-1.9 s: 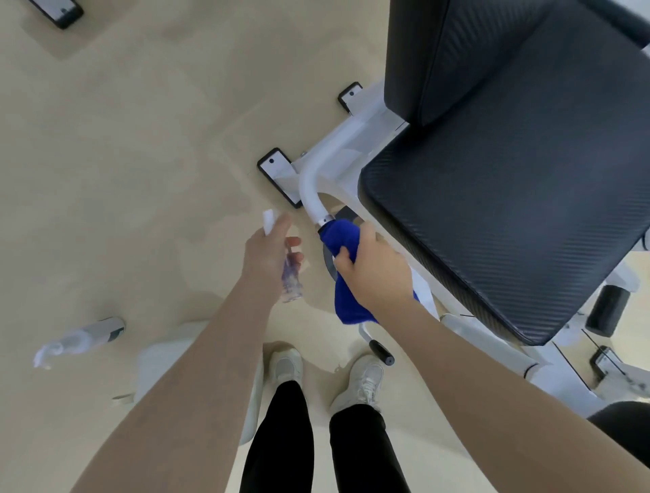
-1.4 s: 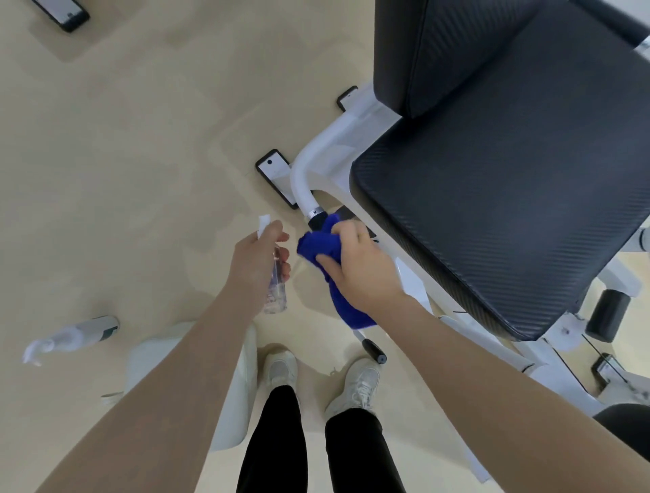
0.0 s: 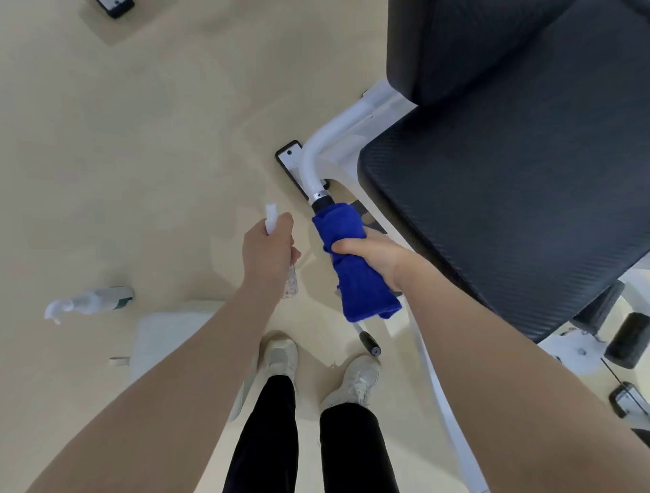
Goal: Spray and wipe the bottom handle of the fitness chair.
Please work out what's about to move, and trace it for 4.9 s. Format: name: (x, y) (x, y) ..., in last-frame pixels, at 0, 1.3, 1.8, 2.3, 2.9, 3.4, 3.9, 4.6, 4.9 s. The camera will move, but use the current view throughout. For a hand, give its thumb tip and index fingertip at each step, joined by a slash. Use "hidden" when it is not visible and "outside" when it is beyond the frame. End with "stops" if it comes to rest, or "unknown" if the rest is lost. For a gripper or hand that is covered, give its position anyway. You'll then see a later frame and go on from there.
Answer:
blue cleaning cloth: (354, 264) (321, 233) (357, 272) (412, 177) (646, 106) outside outside outside outside
small clear spray bottle: (282, 254) (263, 257) (268, 248) (338, 187) (624, 73) hidden hidden outside outside
left hand: (287, 219)/(285, 235) (266, 222)/(265, 240) (278, 210)/(274, 231) (378, 104)/(355, 175) outside/(645, 56) outside outside outside outside
right hand: (327, 252)/(333, 246) (311, 216)/(325, 166) (327, 252)/(338, 265) (405, 145)/(429, 132) outside outside outside outside outside

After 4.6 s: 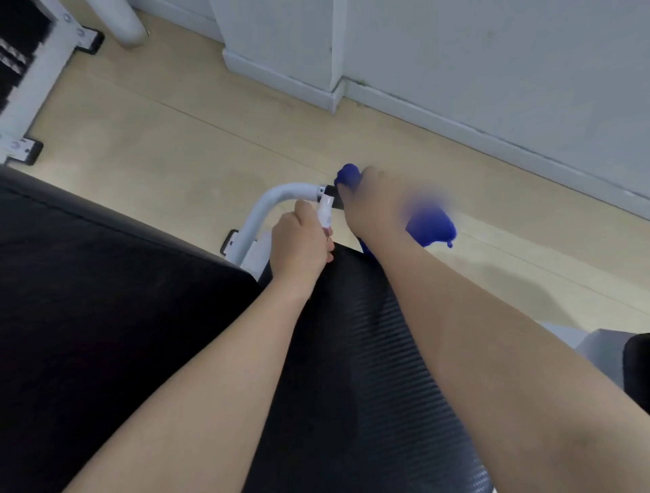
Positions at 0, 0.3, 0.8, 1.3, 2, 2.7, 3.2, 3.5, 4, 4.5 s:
blue cleaning cloth: (411, 215) (403, 210) (388, 205) (380, 205) (386, 202) (371, 200) (375, 202) (420, 217) (389, 206) (379, 212)
small clear spray bottle: (324, 224) (305, 244) (309, 239) stops
left hand: (297, 205)/(320, 225) (287, 216)/(313, 229) (291, 211)/(316, 227) stops
right hand: (344, 181)/(366, 184) (366, 180)/(385, 194) (354, 172)/(376, 191) (358, 220)/(361, 197) (351, 203)/(351, 187) (331, 199)/(328, 185) (324, 204)/(333, 187) (407, 219)/(411, 204) (360, 206)/(356, 188) (345, 214)/(339, 195)

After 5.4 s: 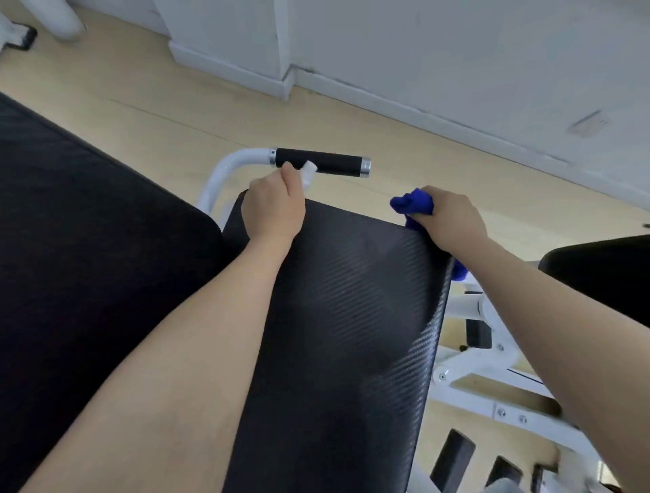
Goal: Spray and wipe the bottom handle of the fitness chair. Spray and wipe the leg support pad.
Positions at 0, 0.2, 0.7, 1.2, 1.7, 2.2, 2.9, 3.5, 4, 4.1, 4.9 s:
blue cleaning cloth: (421, 211) (453, 228) outside outside outside outside outside outside outside outside outside
small clear spray bottle: (304, 181) (359, 285) (450, 481) outside outside outside outside outside outside outside outside
left hand: (277, 169)/(287, 191) (344, 260)/(346, 296) outside outside outside outside outside outside outside outside outside
right hand: (411, 211)/(411, 210) (456, 211)/(450, 207) outside outside outside outside outside outside outside outside outside

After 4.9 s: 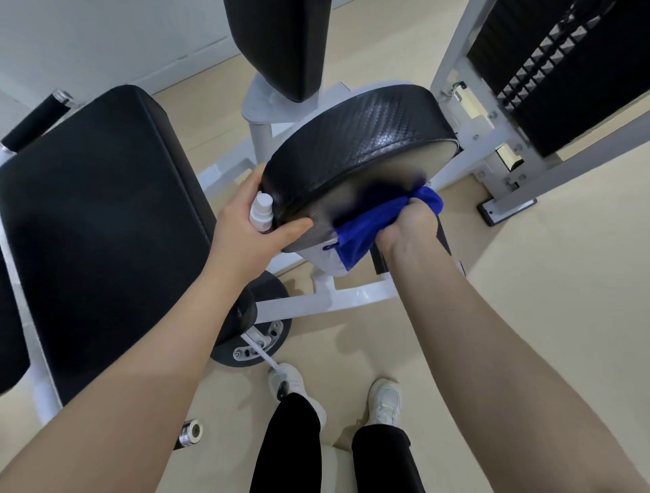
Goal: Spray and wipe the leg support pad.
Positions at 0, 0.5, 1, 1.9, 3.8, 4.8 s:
blue cleaning cloth: (384, 221) (379, 214) (380, 185) (366, 238) (329, 206) (481, 171)
small clear spray bottle: (261, 215) (259, 223) (260, 216) (262, 203) (253, 214) (280, 155)
black oval leg pad: (357, 165) (350, 167) (358, 166) (366, 166) (360, 157) (379, 163)
left hand: (310, 220)/(290, 169) (311, 225)/(281, 175) (306, 195)/(289, 164) (288, 189)/(296, 163) (278, 189)/(286, 171) (297, 119)/(298, 147)
right hand: (401, 201)/(403, 197) (414, 184)/(418, 180) (382, 187)/(385, 157) (392, 223)/(387, 217) (341, 192)/(357, 179) (467, 152)/(485, 127)

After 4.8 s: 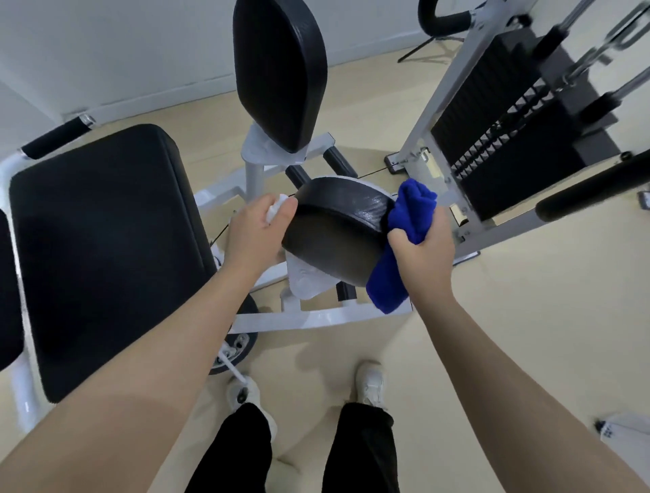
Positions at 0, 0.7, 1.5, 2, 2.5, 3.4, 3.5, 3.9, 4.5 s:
blue cleaning cloth: (402, 244) (435, 261) (405, 214) (396, 209) (400, 238) (404, 229) (407, 234) (414, 249) (392, 279)
small clear spray bottle: (273, 212) (315, 229) (365, 250) (350, 252) (357, 248) (335, 256) (335, 255) (364, 239) (357, 223)
black oval leg pad: (340, 229) (413, 268) (410, 268) (395, 274) (385, 289) (403, 272) (409, 268) (397, 247) (375, 227)
left hand: (289, 193)/(287, 206) (382, 196)/(367, 220) (410, 238)/(371, 218) (392, 227)/(362, 214) (400, 236)/(379, 223) (354, 247)/(364, 214) (352, 255)/(364, 204) (385, 252)/(403, 189) (390, 236)/(361, 177)
right hand: (395, 231)/(406, 218) (433, 245)/(414, 223) (397, 201)/(364, 179) (389, 203)/(367, 193) (378, 235)/(362, 234) (406, 203)/(394, 195) (411, 212)/(395, 205) (413, 241)/(408, 226) (402, 262)/(395, 242)

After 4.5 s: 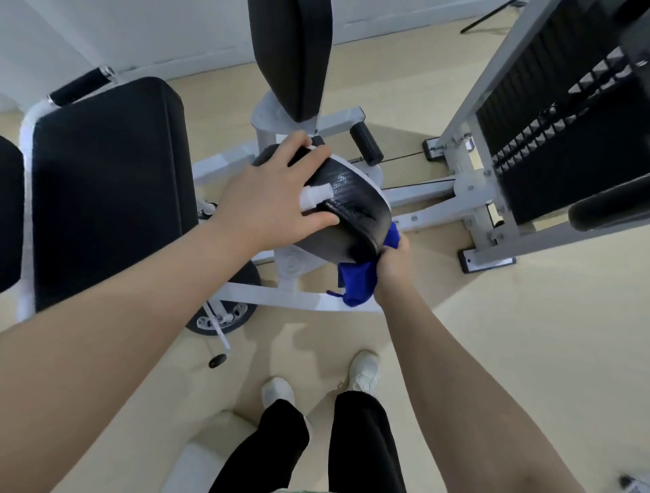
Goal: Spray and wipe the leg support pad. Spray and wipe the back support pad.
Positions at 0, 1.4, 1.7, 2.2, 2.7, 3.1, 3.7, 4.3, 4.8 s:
blue cleaning cloth: (366, 270) (380, 215) (361, 233) (360, 215) (379, 198) (386, 211) (317, 130) (309, 62) (329, 11)
small clear spray bottle: (309, 197) (308, 211) (306, 207) (301, 196) (272, 239) (271, 238) (209, 165) (209, 72) (210, 12)
black oval leg pad: (330, 205) (327, 211) (326, 212) (331, 229) (334, 270) (329, 284) (358, 273) stops
black oval leg pad: (291, 51) (291, 51) (291, 51) (291, 51) (291, 51) (291, 51) (291, 51) (298, 31) (274, 17)
left hand: (338, 217)/(327, 146) (342, 227)/(348, 156) (344, 224)/(335, 146) (335, 237)/(326, 145) (320, 240)/(295, 180) (317, 244)/(299, 193) (233, 110)/(231, 156) (221, 23)/(221, 61) outside/(215, 7)
right hand: (380, 255)/(376, 230) (383, 196)/(395, 164) (358, 239)/(355, 215) (351, 201)/(345, 189) (353, 160)/(340, 157) (356, 176)/(344, 172) (282, 85)/(277, 84) (298, 15)/outside outside

